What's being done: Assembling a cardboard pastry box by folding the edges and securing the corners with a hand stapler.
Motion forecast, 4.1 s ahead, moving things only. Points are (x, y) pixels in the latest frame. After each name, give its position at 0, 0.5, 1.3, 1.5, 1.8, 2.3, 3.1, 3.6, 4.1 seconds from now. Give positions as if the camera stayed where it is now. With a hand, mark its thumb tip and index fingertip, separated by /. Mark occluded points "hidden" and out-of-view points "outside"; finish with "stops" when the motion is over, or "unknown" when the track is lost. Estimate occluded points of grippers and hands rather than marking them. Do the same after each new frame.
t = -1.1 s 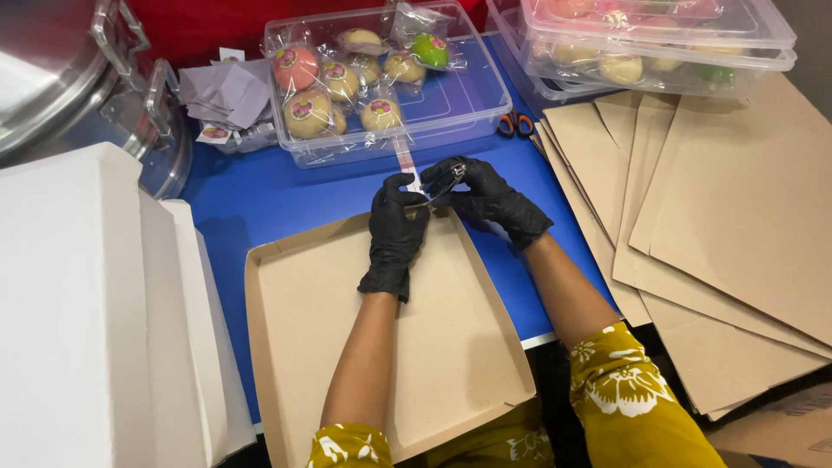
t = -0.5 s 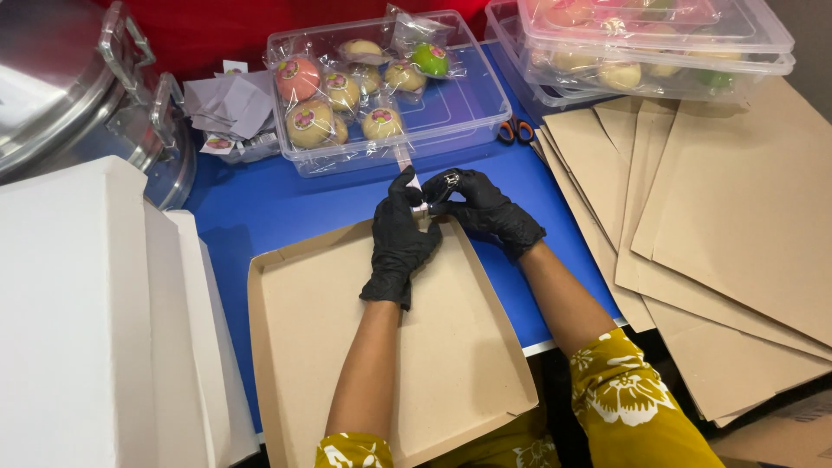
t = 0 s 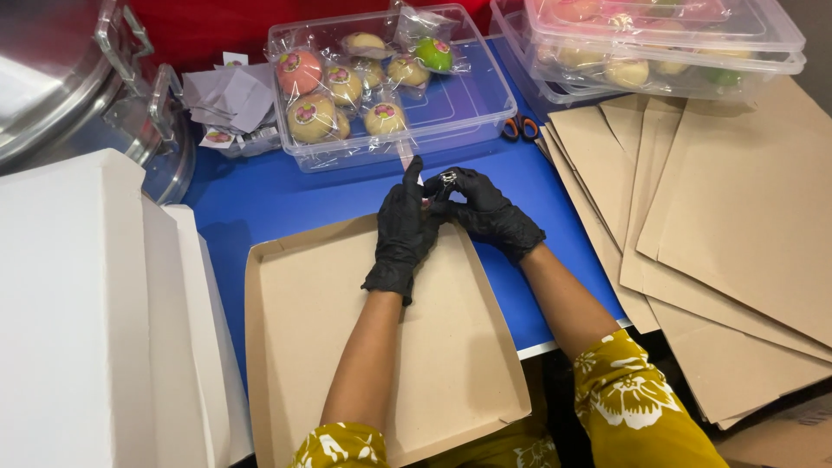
brown cardboard box tray: (385, 341) (384, 338) (383, 339) (383, 340) (387, 336) (388, 335) (398, 325) (430, 290) (439, 296)
small metal hand stapler: (441, 187) (440, 187) (444, 185) (449, 183) (456, 176) (488, 155) (464, 189) (503, 167) (488, 175)
left hand: (440, 216)/(417, 162) (443, 215)/(424, 169) (436, 206)/(429, 184) (444, 212)/(419, 159) (434, 212)/(422, 155) (439, 209)/(439, 165) (367, 192)/(362, 157) (298, 222)/(283, 194) (328, 213)/(307, 189)
right hand: (426, 208)/(432, 202) (426, 205)/(429, 194) (427, 206)/(434, 200) (429, 203)/(437, 198) (436, 190)/(440, 182) (464, 155)/(473, 140) (456, 215)/(461, 194) (489, 187)/(498, 180) (491, 188)/(495, 180)

